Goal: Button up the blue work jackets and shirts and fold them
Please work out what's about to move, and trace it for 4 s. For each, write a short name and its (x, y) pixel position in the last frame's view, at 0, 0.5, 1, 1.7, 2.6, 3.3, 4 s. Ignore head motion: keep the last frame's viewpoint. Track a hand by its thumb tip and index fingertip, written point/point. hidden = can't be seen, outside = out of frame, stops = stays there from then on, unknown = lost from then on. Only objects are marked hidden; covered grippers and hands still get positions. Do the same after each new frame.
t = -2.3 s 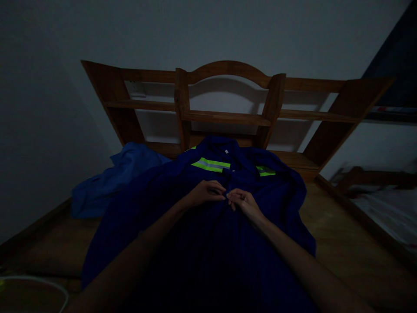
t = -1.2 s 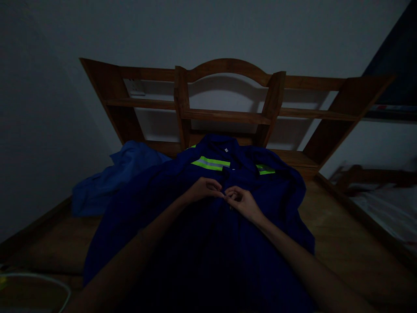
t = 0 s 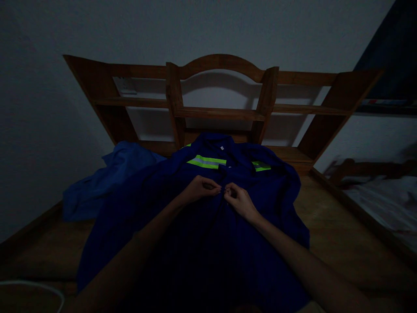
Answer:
dark blue work jacket with reflective stripes: (206, 218) (206, 218) (206, 218) (205, 218) (211, 200) (214, 196) (214, 198)
left hand: (220, 191)/(221, 189) (219, 190)/(220, 188) (219, 190)/(220, 186) (211, 212)/(207, 209) (214, 176)/(215, 168) (223, 189)/(223, 183) (228, 193)/(226, 186)
right hand: (226, 194)/(223, 192) (225, 192)/(223, 191) (224, 190)/(223, 191) (238, 181)/(237, 185) (285, 185)/(278, 176) (239, 191)/(232, 193) (232, 191)/(229, 184)

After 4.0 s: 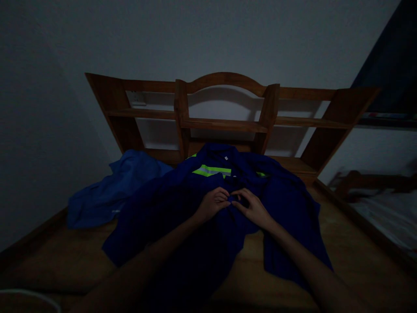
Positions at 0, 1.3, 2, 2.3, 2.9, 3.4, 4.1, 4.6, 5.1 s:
left hand: (232, 204)/(229, 197) (235, 208)/(233, 204) (235, 210)/(234, 206) (234, 211)/(233, 209) (231, 206)/(232, 203) stops
right hand: (236, 202)/(233, 195) (239, 204)/(238, 201) (238, 206)/(238, 200) (238, 209)/(236, 201) (238, 208)/(238, 204) (235, 208)/(236, 204) stops

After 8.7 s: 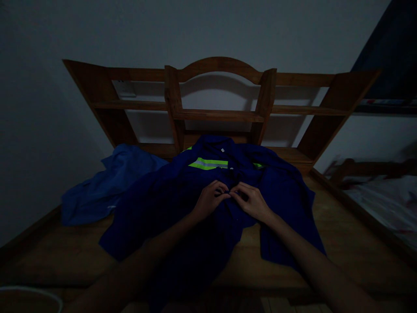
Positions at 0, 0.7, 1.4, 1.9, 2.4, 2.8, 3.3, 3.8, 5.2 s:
left hand: (230, 195)/(229, 191) (229, 195)/(228, 193) (229, 194)/(229, 192) (230, 195)/(230, 191) (228, 194)/(228, 189) (241, 217)/(235, 213) (244, 215)/(240, 215) (232, 193)/(228, 198) (232, 198)/(227, 201)
right hand: (234, 193)/(232, 195) (234, 193)/(231, 195) (234, 193)/(232, 194) (235, 192)/(232, 192) (235, 192)/(231, 191) (246, 181)/(243, 181) (251, 178)/(248, 177) (243, 183)/(242, 175) (236, 195)/(238, 201)

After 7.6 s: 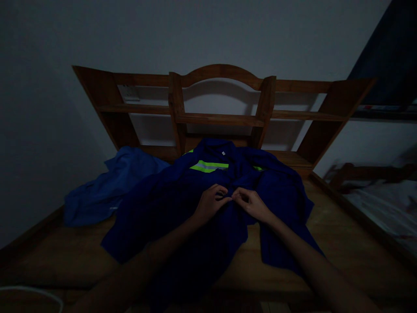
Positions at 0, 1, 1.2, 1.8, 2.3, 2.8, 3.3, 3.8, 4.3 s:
left hand: (232, 199)/(229, 195) (232, 198)/(231, 196) (231, 198)/(230, 195) (233, 200)/(228, 200) (233, 199)/(225, 204) (231, 199)/(225, 201) (231, 199)/(224, 204) (231, 199)/(224, 204) (228, 196)/(228, 194)

